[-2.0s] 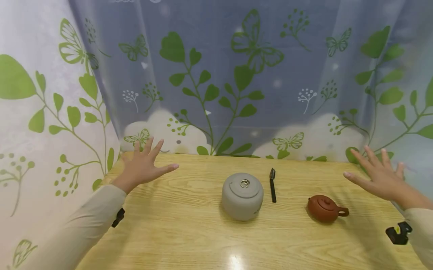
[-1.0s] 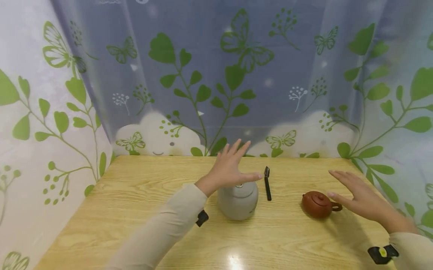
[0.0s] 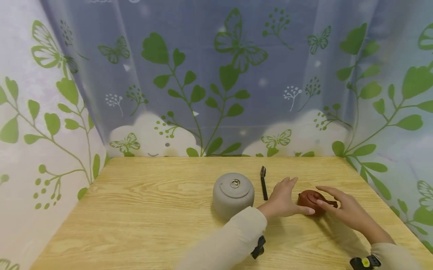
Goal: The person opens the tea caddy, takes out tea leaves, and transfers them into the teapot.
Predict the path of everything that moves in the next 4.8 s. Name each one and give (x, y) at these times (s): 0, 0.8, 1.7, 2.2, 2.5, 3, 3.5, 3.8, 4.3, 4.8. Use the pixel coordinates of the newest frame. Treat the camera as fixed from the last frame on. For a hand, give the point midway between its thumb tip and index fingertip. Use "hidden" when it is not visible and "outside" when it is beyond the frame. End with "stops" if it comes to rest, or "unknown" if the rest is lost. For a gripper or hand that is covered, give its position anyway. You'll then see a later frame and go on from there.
small red clay teapot lid: (314, 197) (314, 196) (315, 196) (319, 189) (328, 187) (329, 190) (318, 186) stops
right hand: (313, 191) (310, 192) (310, 191) (315, 184) (323, 182) (324, 185) (313, 181) stops

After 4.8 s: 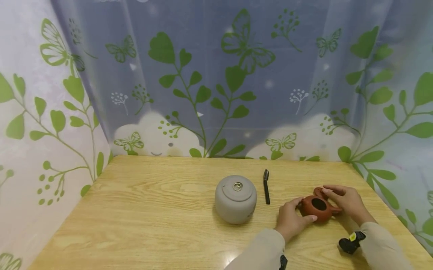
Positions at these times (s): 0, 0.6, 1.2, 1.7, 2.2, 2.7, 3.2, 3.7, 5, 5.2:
grey tea caddy lid with metal ring: (237, 188) (237, 188) (237, 188) (237, 188) (237, 188) (237, 189) (236, 189) (236, 189) (265, 195) (269, 203)
left hand: (306, 202) (307, 178) (273, 156) (239, 158) (223, 177) (225, 187) (226, 187) unknown
right hand: (318, 185) (317, 174) (295, 169) (266, 173) (248, 179) (239, 183) (236, 184) (235, 184) (263, 189) (267, 197)

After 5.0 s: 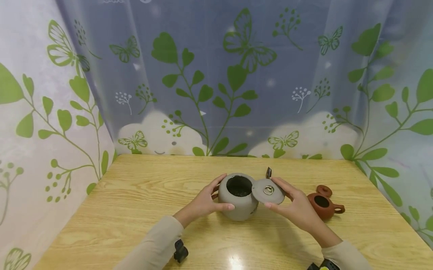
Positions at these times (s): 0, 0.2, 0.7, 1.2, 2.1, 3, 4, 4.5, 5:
grey tea caddy lid with metal ring: (268, 192) (272, 200) (273, 217) (270, 223) stops
black tea scoop: (269, 174) (269, 174) (269, 174) (269, 174) (269, 174) (269, 174) (269, 174) (265, 184) (265, 183)
right hand: (265, 187) (269, 194) (270, 211) (267, 217) (264, 217) (266, 198) (268, 182) (267, 186) (266, 187)

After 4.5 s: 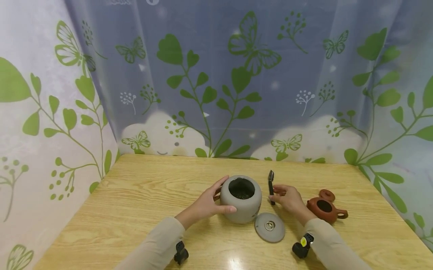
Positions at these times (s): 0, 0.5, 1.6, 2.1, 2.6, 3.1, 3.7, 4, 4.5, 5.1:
black tea scoop: (271, 187) (270, 186) (266, 181) (270, 174) (274, 172) (279, 171) (276, 170) (272, 172) (262, 178) (254, 182)
right hand: (269, 189) (268, 190) (270, 187) (275, 181) (281, 171) (285, 165) (283, 166) (277, 168) (267, 173) (255, 178)

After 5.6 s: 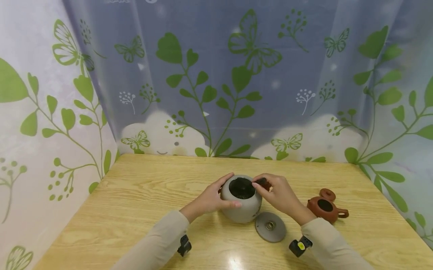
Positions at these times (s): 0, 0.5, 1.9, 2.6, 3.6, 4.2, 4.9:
black tea scoop: (254, 185) (256, 186) (257, 183) (259, 182) (276, 178) (296, 176) (336, 186)
scoopful of dark tea leaves: hidden hidden (241, 192) (241, 189) (257, 181) (276, 178) (313, 184)
right hand: (250, 181) (251, 183) (257, 176) (261, 174) (280, 169) (300, 169) (339, 179)

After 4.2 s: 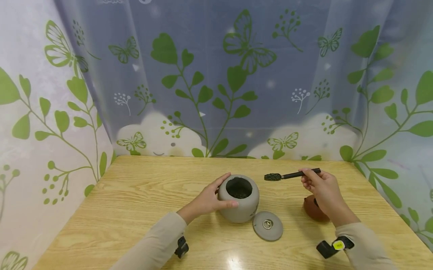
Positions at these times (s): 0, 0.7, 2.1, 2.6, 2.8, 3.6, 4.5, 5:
black tea scoop: (292, 175) (331, 184) (346, 200) (343, 198) (342, 198) (345, 196) (313, 183) (287, 183)
scoopful of dark tea leaves: (273, 177) (309, 182) (324, 203) (323, 203) hidden hidden hidden hidden
right hand: (296, 168) (334, 177) (346, 194) (343, 191) (342, 189) (344, 189) (316, 175) (290, 175)

